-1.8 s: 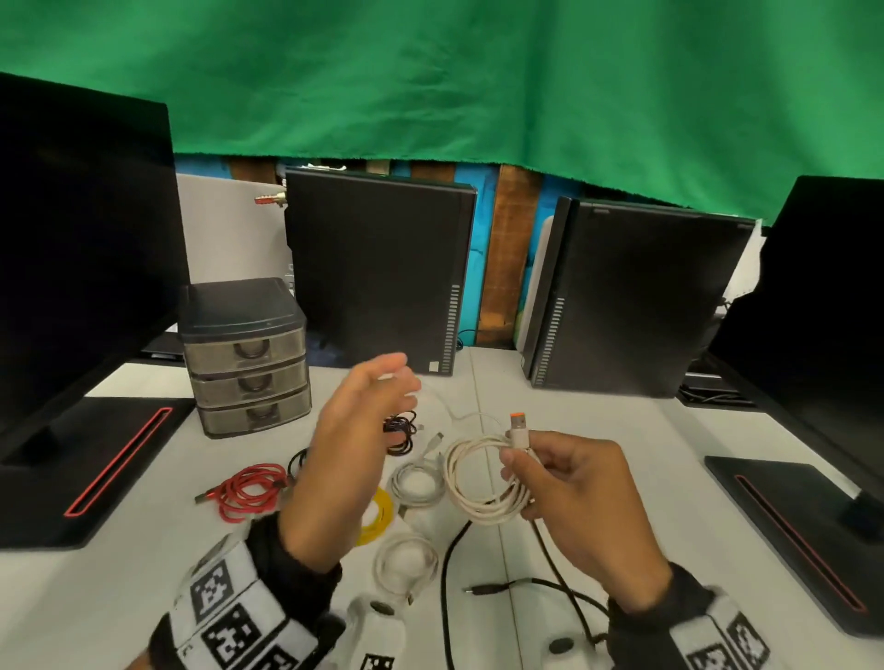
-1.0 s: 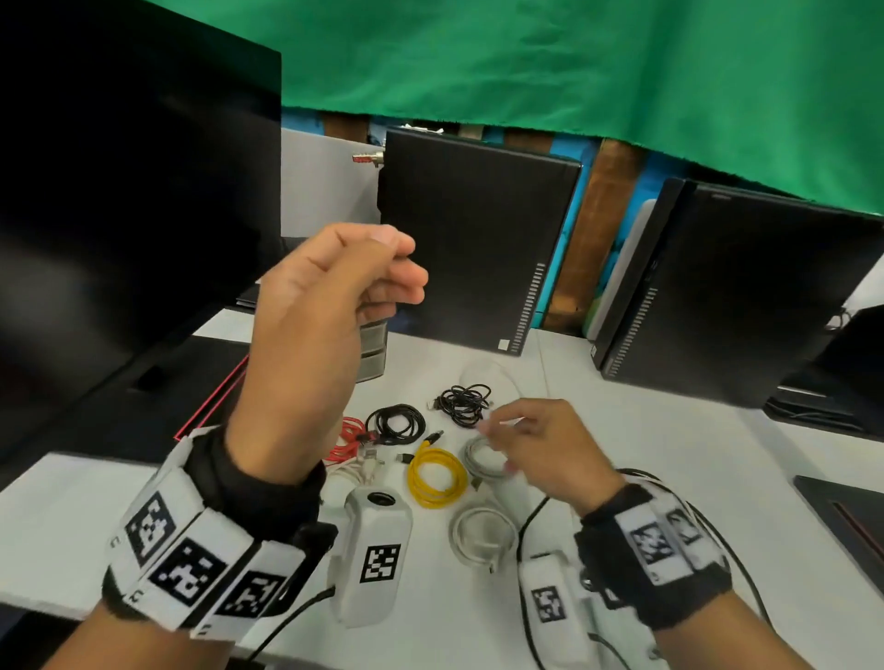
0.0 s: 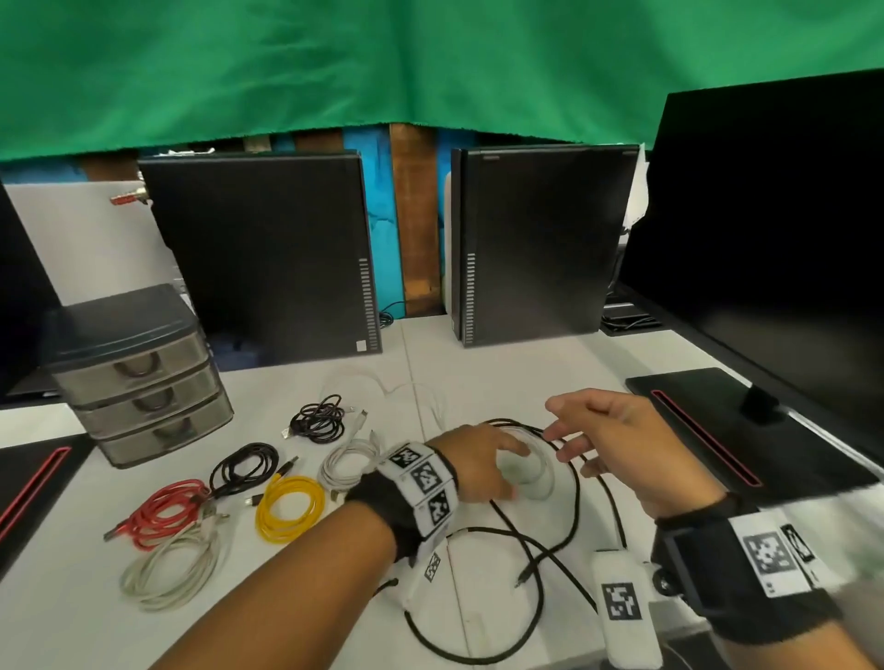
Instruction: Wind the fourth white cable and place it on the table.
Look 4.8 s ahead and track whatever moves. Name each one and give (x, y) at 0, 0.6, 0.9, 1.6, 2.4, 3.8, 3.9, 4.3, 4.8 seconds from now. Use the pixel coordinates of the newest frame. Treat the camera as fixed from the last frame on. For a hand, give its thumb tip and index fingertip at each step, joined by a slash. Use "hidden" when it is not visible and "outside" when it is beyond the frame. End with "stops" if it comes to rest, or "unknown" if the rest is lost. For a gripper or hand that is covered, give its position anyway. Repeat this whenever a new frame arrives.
thin white USB cable: (528, 470) (568, 366) (553, 364) (615, 432) (459, 457) (525, 299) (527, 304) (466, 290) (512, 424)
left hand: (517, 490)/(526, 457) (579, 312)/(589, 327) (497, 334)/(501, 356) (502, 384)/(511, 396) (360, 375)/(381, 410) (537, 306)/(546, 317) (542, 318)/(544, 336) (471, 306)/(470, 309) (501, 402)/(486, 434)
right hand: (552, 399)/(544, 410) (595, 342)/(574, 339) (607, 348)/(598, 344) (471, 449)/(475, 366) (461, 509)/(451, 515) (624, 358)/(592, 379) (613, 372)/(592, 380) (645, 335)/(644, 352) (600, 340)/(616, 299)

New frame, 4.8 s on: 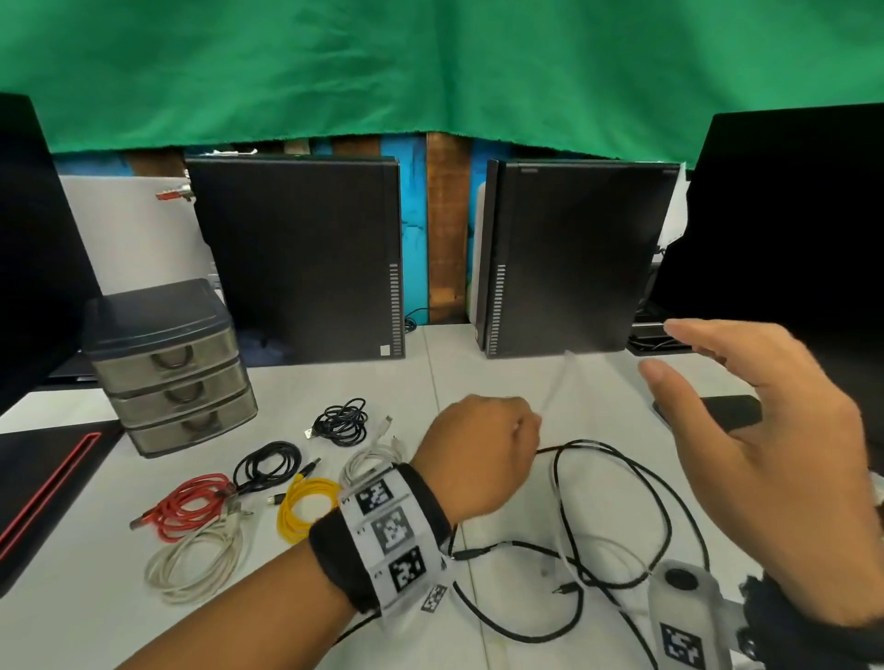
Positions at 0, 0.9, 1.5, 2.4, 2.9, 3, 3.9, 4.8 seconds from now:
thin white USB cable: (546, 442) (515, 399) (557, 461) (453, 366) (524, 389) (572, 436) (474, 487) (442, 517)
left hand: (534, 419)/(517, 450) (532, 385)/(539, 427) (548, 380)/(540, 422) (393, 272)/(439, 259) (528, 384)/(522, 430) (552, 428)/(556, 489) (455, 461)/(515, 482) (431, 484)/(463, 545)
right hand: (652, 364)/(669, 323) (533, 447)/(523, 442) (598, 399)/(580, 353) (495, 472)/(476, 478) (636, 434)/(609, 442) (644, 409)/(635, 423) (544, 431)/(518, 448) (475, 498)/(454, 503)

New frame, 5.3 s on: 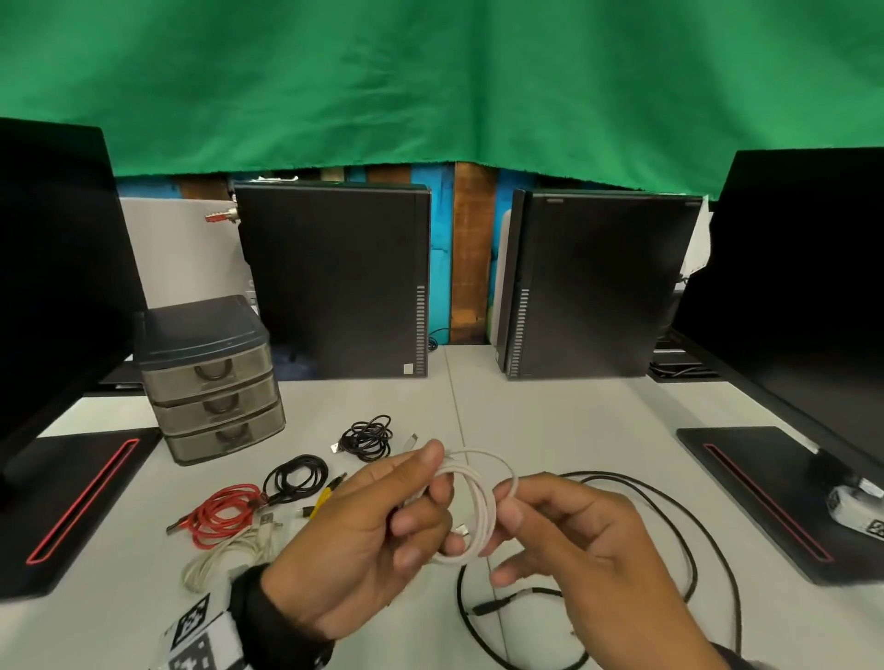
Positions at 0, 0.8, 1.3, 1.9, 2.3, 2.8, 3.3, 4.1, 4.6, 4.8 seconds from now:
thin white USB cable: (467, 508) (476, 522) (450, 507) (460, 519) (461, 517) (460, 509) (467, 528) (489, 507) (486, 493) (486, 493)
left hand: (445, 453)/(446, 499) (469, 477)/(439, 524) (439, 458)/(455, 479) (464, 487)/(474, 504) (453, 472)/(462, 497) (447, 465)/(461, 498) (459, 464)/(449, 535) (461, 485)/(479, 498) (463, 479)/(472, 504) (462, 479)/(474, 495)
right hand: (492, 514)/(479, 519) (461, 635)/(467, 475) (470, 530)/(482, 516) (448, 583)/(475, 558) (478, 570)/(504, 595) (452, 531)/(462, 524) (475, 567)/(457, 541) (498, 535)/(481, 537) (501, 513)/(492, 480) (504, 502)/(490, 505)

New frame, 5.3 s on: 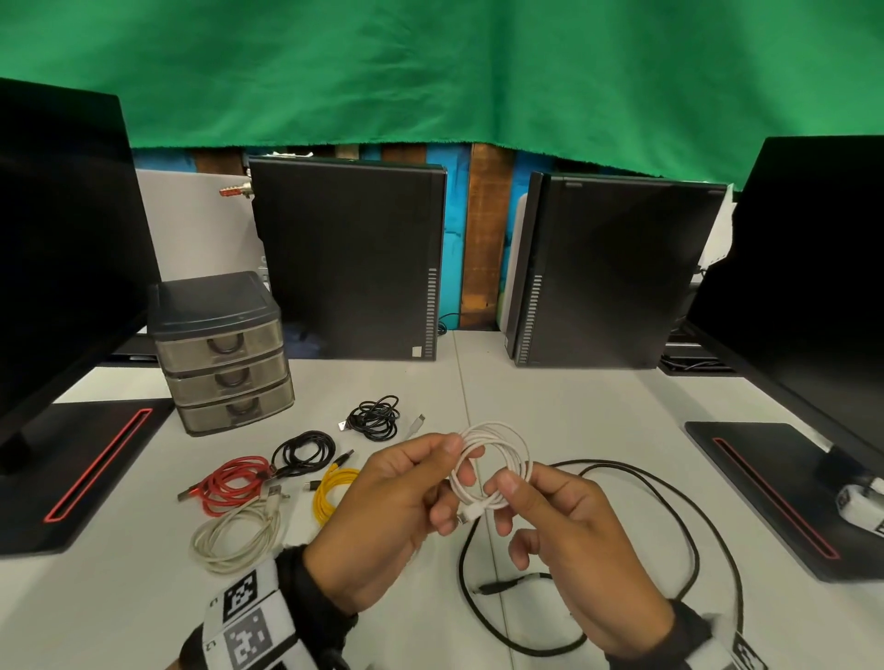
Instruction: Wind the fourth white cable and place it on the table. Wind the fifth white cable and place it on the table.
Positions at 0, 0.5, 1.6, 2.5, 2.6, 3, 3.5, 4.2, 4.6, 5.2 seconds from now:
thin white USB cable: (490, 467) (500, 489) (495, 469) (481, 479) (485, 480) (485, 484) (449, 480) (452, 486) (452, 486) (450, 499)
left hand: (459, 441)/(488, 460) (478, 464)/(499, 467) (460, 438)/(497, 457) (457, 436)/(471, 482) (461, 439)/(471, 486) (463, 453)/(484, 478) (221, 317)/(263, 320) (433, 445)/(444, 444) (389, 438)/(388, 443) (422, 498)/(414, 493)
right hand: (500, 483)/(483, 500) (533, 480)/(521, 419) (477, 517)/(508, 434) (518, 497)/(507, 477) (504, 475)/(511, 436) (514, 473)/(514, 451) (469, 461)/(471, 458) (503, 448)/(508, 446) (476, 431)/(481, 445) (450, 462)/(463, 461)

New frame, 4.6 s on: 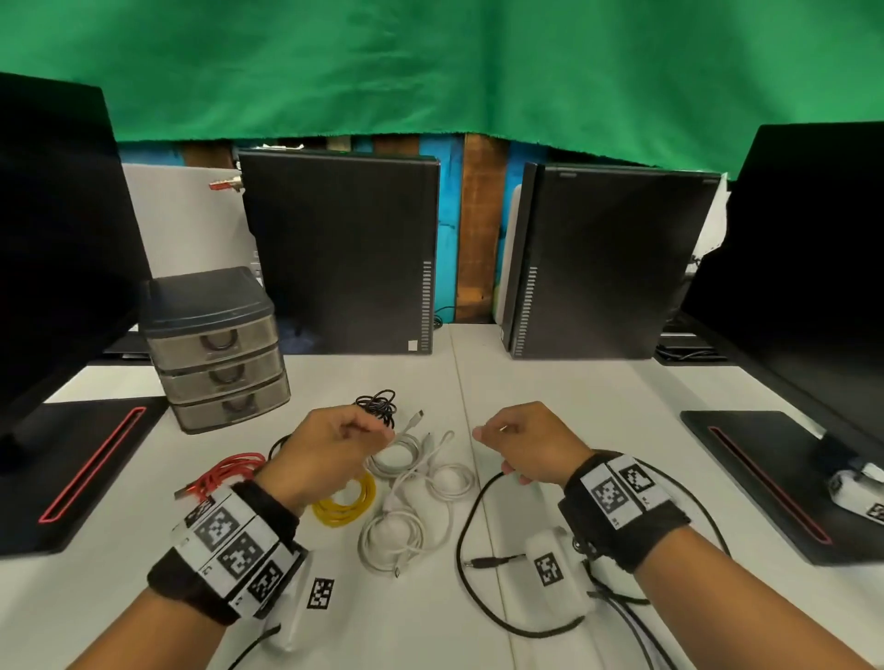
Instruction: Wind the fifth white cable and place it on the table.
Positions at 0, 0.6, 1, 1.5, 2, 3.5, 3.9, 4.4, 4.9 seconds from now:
thin white USB cable: (449, 482) (448, 492) (469, 500) (461, 502) (459, 511) (439, 501) (453, 510) (413, 461) (387, 421)
left hand: (387, 432)/(385, 437) (420, 491)/(413, 487) (479, 474)/(472, 476) (453, 469)/(440, 479) (452, 493)/(431, 469) (433, 428)/(427, 472) (442, 433)/(444, 472) (390, 384)/(395, 441) (360, 368)/(362, 399)
right hand: (474, 424)/(479, 438) (448, 456)/(461, 454) (485, 474)/(472, 454) (484, 466)/(486, 475) (486, 471)/(478, 481) (467, 502)/(441, 477) (465, 483)/(468, 503) (557, 415)/(546, 424) (540, 459)/(524, 463)

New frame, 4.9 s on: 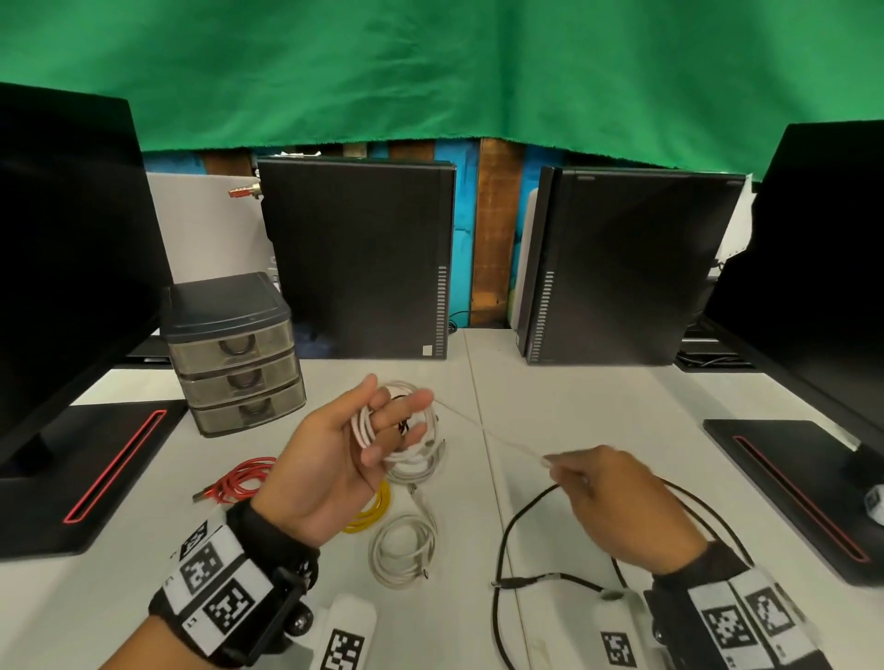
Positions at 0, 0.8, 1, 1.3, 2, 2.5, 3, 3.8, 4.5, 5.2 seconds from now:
thin white USB cable: (403, 428) (483, 519) (476, 546) (455, 540) (452, 504) (459, 496) (453, 496) (450, 478) (455, 488) (487, 493)
left hand: (376, 375)/(378, 406) (474, 446)/(519, 538) (483, 466)/(492, 556) (462, 424)/(439, 513) (461, 426)/(467, 466) (459, 423)/(474, 466) (445, 428)/(444, 471) (425, 408)/(453, 465) (465, 444)/(475, 455) (456, 439)/(460, 493)
right hand: (558, 468)/(541, 471) (515, 476)/(489, 497) (503, 480)/(479, 475) (460, 520)/(449, 526) (441, 514)/(452, 518) (500, 468)/(482, 440) (518, 466)/(479, 441) (558, 425)/(535, 426) (467, 484)/(454, 486) (509, 462)/(494, 462)

